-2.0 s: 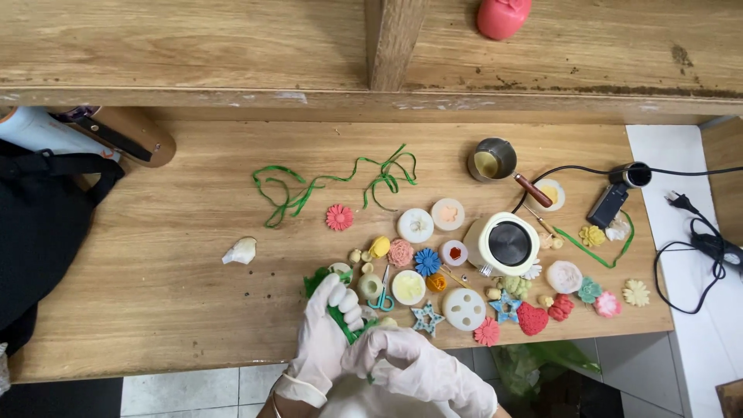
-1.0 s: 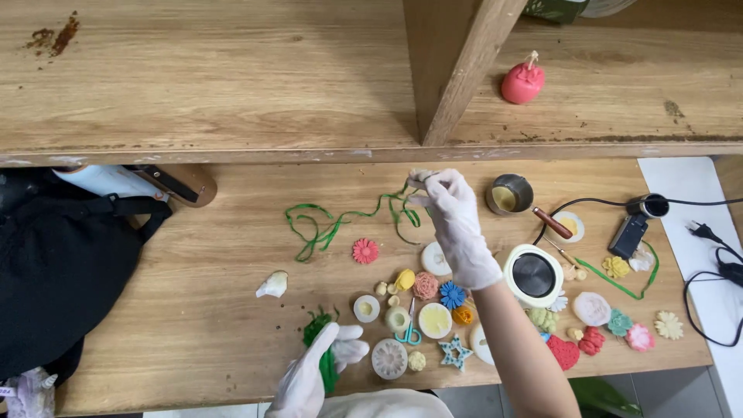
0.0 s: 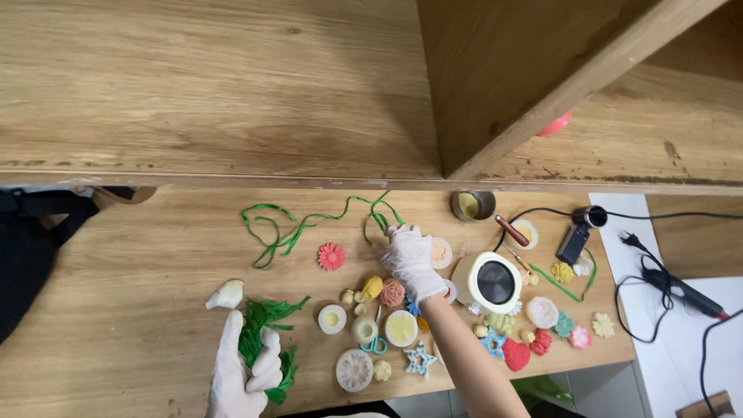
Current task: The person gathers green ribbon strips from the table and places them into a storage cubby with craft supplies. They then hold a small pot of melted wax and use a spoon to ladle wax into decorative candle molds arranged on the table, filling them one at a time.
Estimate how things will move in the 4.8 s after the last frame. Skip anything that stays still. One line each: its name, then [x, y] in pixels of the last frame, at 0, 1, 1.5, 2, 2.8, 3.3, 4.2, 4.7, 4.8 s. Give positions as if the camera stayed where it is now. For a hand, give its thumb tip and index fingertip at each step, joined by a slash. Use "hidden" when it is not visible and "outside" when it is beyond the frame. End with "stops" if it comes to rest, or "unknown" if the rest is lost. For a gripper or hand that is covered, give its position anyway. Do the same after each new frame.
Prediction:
bundle of green ribbon strips: [265, 343] [306, 332] [223, 378] [208, 369] [241, 344] [211, 375] [237, 375] [251, 350] [261, 341]
green ribbon strip: [380, 221] [322, 391] hidden hidden hidden hidden hidden hidden hidden
green ribbon strip: [272, 243] [272, 243] [274, 232] [258, 230] [254, 395] hidden hidden hidden hidden
green ribbon strip: [260, 207] [260, 207] [260, 207] [260, 207] [260, 207] [260, 207] [264, 202] [237, 301] hidden
left hand: [237, 316]/[271, 341] [300, 294]/[323, 306] [201, 347]/[227, 353] [204, 330]/[238, 337] [239, 317]/[251, 343] [207, 356]/[230, 365] [232, 346]/[255, 347] [235, 309]/[274, 308] [249, 300]/[277, 305]
right hand: [381, 247]/[388, 240] [348, 390]/[343, 380] [314, 230]/[318, 216] [321, 211]/[325, 211] [300, 392]/[297, 375] [304, 220]/[304, 212] [303, 243]/[310, 224] [277, 347]/[278, 341] [290, 392]/[293, 385]

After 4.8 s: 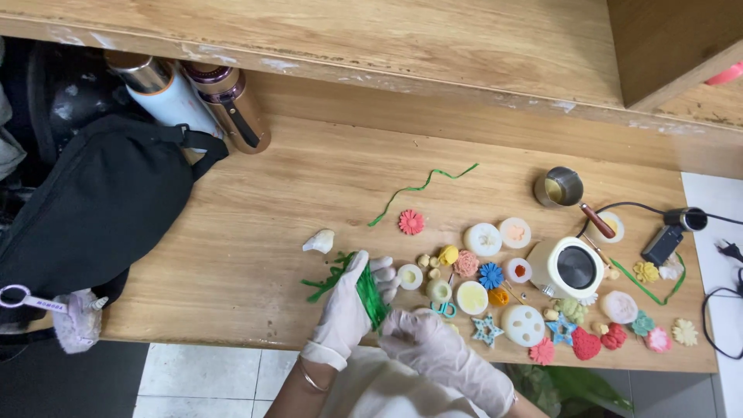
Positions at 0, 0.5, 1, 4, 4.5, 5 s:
bundle of green ribbon strips: [366, 293] [333, 306] [332, 309] outside outside outside
green ribbon strip: [420, 187] [420, 187] [397, 195] hidden hidden hidden
left hand: [357, 254]/[382, 262] [335, 279]/[342, 300] [327, 268]/[358, 289] outside outside unknown
right hand: [386, 343]/[389, 337] [397, 233]/[397, 224] [394, 222]/[397, 220] unknown

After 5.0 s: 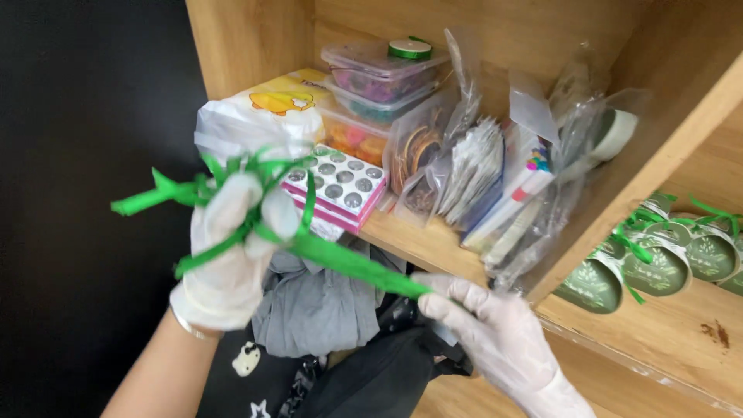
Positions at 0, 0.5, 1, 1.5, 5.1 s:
bundle of green ribbon strips: [296, 238] [326, 140] [350, 155] [369, 161] hidden
left hand: [258, 190]/[274, 210] [290, 24]/[290, 31] [330, 94]/[302, 44] [337, 89]/[320, 61] outside
right hand: [424, 305]/[420, 289] [384, 197]/[400, 194] [379, 203]/[392, 182] [404, 231]/[414, 206] outside

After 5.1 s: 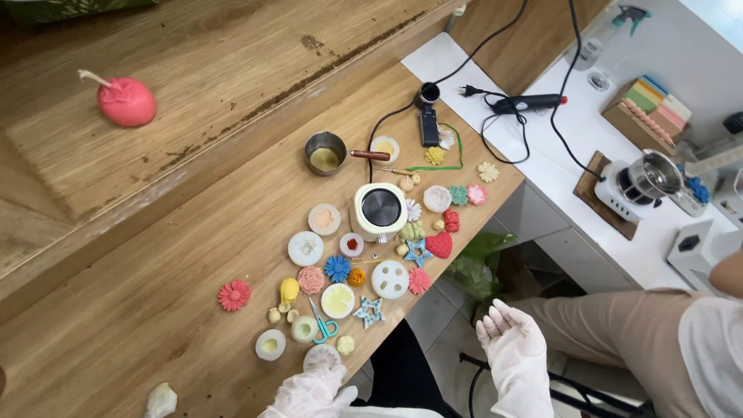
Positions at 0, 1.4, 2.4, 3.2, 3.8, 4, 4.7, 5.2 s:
small gold spoon: [367, 261] [367, 261] [367, 261] [367, 261] [353, 260] [353, 260] [364, 253] [440, 204]
left hand: outside/[348, 395] [397, 307]/[379, 316] [341, 367]/[320, 365] [344, 358]/[322, 355] [340, 357]/[322, 358] [343, 357]/[324, 352] [385, 307]/[370, 315] [381, 213]/[376, 211]
right hand: [511, 309]/[494, 303] [494, 140]/[482, 143] [374, 256]/[380, 258] [373, 264]/[375, 258] [388, 252]/[391, 251] [406, 238]/[409, 232] [380, 263]/[381, 261] [457, 194]/[458, 193]

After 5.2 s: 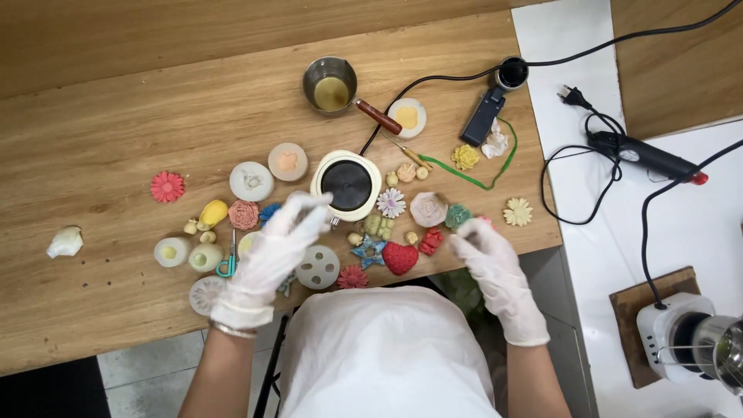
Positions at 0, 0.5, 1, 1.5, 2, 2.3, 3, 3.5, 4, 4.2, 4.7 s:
small metal pot with wooden handle: [330, 86] [330, 86] [330, 91] [333, 80] [348, 46] [397, 71] [414, 186] [415, 185] [410, 181] [402, 174] [402, 177]
small gold spoon: [428, 236] [588, 254] [621, 230] [613, 210] [582, 198] [567, 175] [480, 201] [466, 203] [488, 207] [490, 217] [484, 225]
left hand: [323, 215]/[331, 205] [402, 88]/[372, 114] [391, 103]/[373, 125] [368, 89]/[372, 98] [385, 90]/[384, 99] [409, 133]/[408, 145] [407, 240]/[403, 244] [408, 241]/[400, 242] [404, 234]/[396, 234] [398, 228]/[389, 220] [396, 234]/[387, 230]
right hand: [452, 241]/[456, 240] [585, 268]/[574, 253] [617, 237]/[598, 229] [628, 223]/[593, 211] [604, 201]/[584, 196] [621, 185]/[580, 178] [518, 188]/[490, 193] [506, 195]/[480, 197] [531, 203]/[503, 204] [530, 213]/[504, 214] [522, 217]/[496, 223]

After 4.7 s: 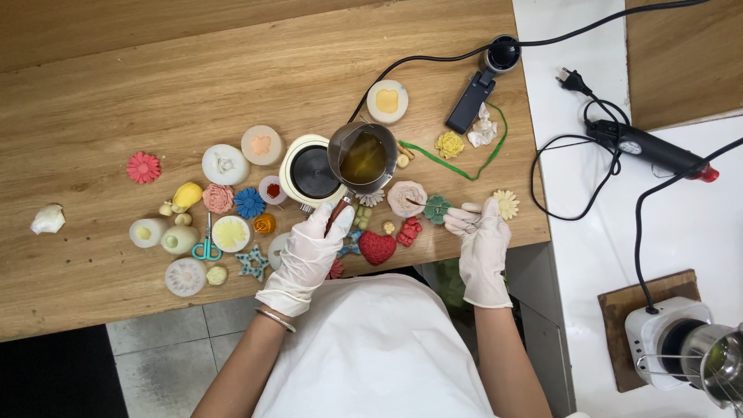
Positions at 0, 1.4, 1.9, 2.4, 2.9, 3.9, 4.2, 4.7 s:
small metal pot with wooden handle: [362, 156] [363, 161] [368, 164] [373, 168] [369, 168] [373, 170] [374, 170] [363, 170]
small gold spoon: [449, 209] [445, 207] [443, 199] [418, 191] [446, 197] [422, 192] [422, 192] [448, 209]
left hand: [348, 216]/[343, 212] [349, 218]/[344, 215] [353, 220]/[348, 222] [356, 226]/[350, 226] [353, 221]/[349, 223] [356, 226]/[350, 226] [356, 225]/[353, 227] [348, 223]/[344, 223]
right hand: [497, 201]/[471, 206] [491, 205]/[467, 204] [502, 200]/[472, 198] [465, 187]/[441, 185] [501, 197]/[473, 196] [468, 190]/[442, 189] [471, 190]/[445, 189] [493, 206]/[469, 207]

